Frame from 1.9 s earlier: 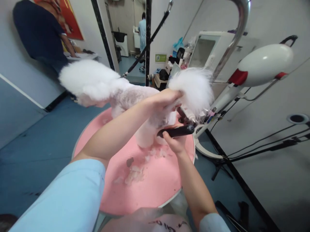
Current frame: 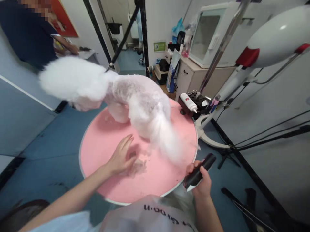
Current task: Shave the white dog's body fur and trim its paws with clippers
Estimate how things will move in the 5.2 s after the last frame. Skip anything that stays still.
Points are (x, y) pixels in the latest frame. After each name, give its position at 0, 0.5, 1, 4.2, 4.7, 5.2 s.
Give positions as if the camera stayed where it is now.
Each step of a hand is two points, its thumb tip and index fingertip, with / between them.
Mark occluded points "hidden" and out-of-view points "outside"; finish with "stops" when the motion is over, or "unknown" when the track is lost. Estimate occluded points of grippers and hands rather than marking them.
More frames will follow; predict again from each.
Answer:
black and white hair clipper: (200, 172) (223, 207) (227, 208) hidden (235, 83) (249, 176)
white fluffy dog: (128, 95) (128, 95) (128, 95) (128, 95) (138, 102) (146, 107)
clump of shaved fur: (139, 165) (174, 175) (210, 186) hidden hidden hidden
right hand: (199, 165)/(196, 166) (225, 200)/(218, 199) (235, 200)/(224, 199) (206, 110)/(203, 102) (245, 89)/(247, 86) (235, 183)/(225, 166)

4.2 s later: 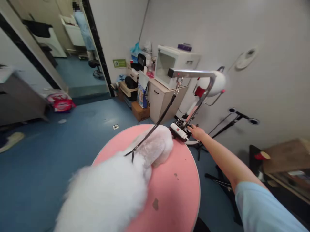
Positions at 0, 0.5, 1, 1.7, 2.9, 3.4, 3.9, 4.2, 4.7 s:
black and white hair clipper: hidden (206, 119) (235, 181) (200, 198) hidden hidden hidden hidden hidden
right hand: (193, 137)/(188, 130) (213, 124)/(211, 120) (233, 191)/(223, 180) (204, 209)/(199, 203) outside unknown

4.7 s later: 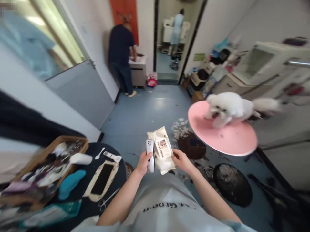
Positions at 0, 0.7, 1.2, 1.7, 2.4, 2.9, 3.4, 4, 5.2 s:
black and white hair clipper: (151, 155) (207, 175) (209, 168) (222, 178) (232, 193) (233, 203) (198, 200) (177, 194) (90, 202)
cream pack of wet wipes: (162, 150) (227, 185) (232, 171) (255, 188) (261, 197) (273, 218) (239, 221) (207, 217) (82, 198)
white wet wipe: hidden hidden hidden hidden hidden hidden hidden outside (180, 194)
left hand: (154, 154)/(154, 152) (209, 170)/(209, 171) (217, 169)/(213, 167) (231, 190)/(220, 183) (237, 204)/(234, 199) (240, 216)/(233, 209) (205, 211)/(200, 204) (181, 204)/(178, 198) (103, 196)/(99, 197)
right hand: (173, 156)/(170, 152) (219, 177)/(216, 175) (237, 186)/(235, 177) (252, 192)/(245, 191) (240, 197)/(235, 198) (239, 210)/(236, 211) (222, 228)/(224, 231) outside (190, 194)/(190, 196)

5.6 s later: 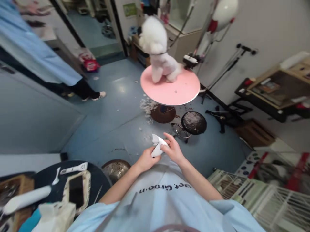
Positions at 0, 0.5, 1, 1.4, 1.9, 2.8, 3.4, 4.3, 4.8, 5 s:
black and white hair clipper: (155, 153) (189, 131) (193, 113) (190, 101) (189, 98) (186, 121) (177, 118) stops
white wet wipe: (159, 143) (195, 124) (199, 107) (197, 97) (197, 95) (195, 117) (185, 116) (187, 117) (185, 117) (189, 117)
left hand: (160, 156)/(159, 154) (191, 134)/(187, 135) (194, 115)/(191, 116) (191, 102)/(189, 103) (190, 99)/(187, 101) (187, 123)/(184, 123) (177, 121)/(175, 120) stops
right hand: (161, 146)/(160, 142) (196, 123)/(192, 126) (199, 107)/(197, 110) (197, 96)/(195, 98) (197, 95)/(194, 97) (195, 116)/(192, 119) (187, 115)/(184, 119) (188, 114)/(183, 117) (184, 116)/(182, 118) (187, 115)/(185, 116)

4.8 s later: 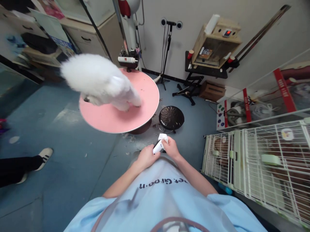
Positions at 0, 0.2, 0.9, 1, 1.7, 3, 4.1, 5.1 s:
black and white hair clipper: (157, 148) (155, 147) (155, 150) (156, 150) (156, 151) (156, 147) (153, 148) (150, 152)
white wet wipe: (164, 139) (167, 136) (161, 144) (161, 143) (163, 144) (164, 144) (162, 144) (161, 145)
left hand: (158, 153)/(155, 153) (157, 151)/(154, 153) (157, 154)/(155, 154) (157, 154)/(155, 154) (158, 155)/(155, 155) (158, 152)/(156, 152) (159, 150)/(154, 142) (156, 153)/(155, 145)
right hand: (162, 139)/(161, 140) (165, 137)/(162, 137) (160, 140)/(160, 142) (160, 140)/(160, 142) (161, 140)/(161, 144) (163, 139)/(161, 141) (161, 142)/(159, 142) (160, 146)/(161, 149)

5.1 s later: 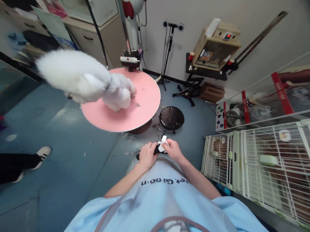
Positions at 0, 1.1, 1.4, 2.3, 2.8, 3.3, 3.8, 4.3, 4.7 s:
black and white hair clipper: (152, 151) (153, 150) (154, 150) (153, 149) (151, 153) (153, 158) stops
white wet wipe: (163, 143) (166, 146) (168, 142) (167, 141) (173, 132) (163, 134) (165, 135) (162, 138) (162, 137)
left hand: (158, 151)/(157, 144) (158, 150)/(156, 143) (159, 152)/(158, 144) (156, 150)/(156, 142) (152, 138)/(161, 145) (159, 143)/(161, 151) stops
right hand: (162, 144)/(163, 147) (164, 141)/(163, 146) (164, 141)/(164, 146) (163, 142)/(163, 145) (171, 134)/(169, 133) (162, 137)/(162, 142) (164, 136)/(162, 138) (164, 139)/(163, 142) (163, 139)/(162, 142)

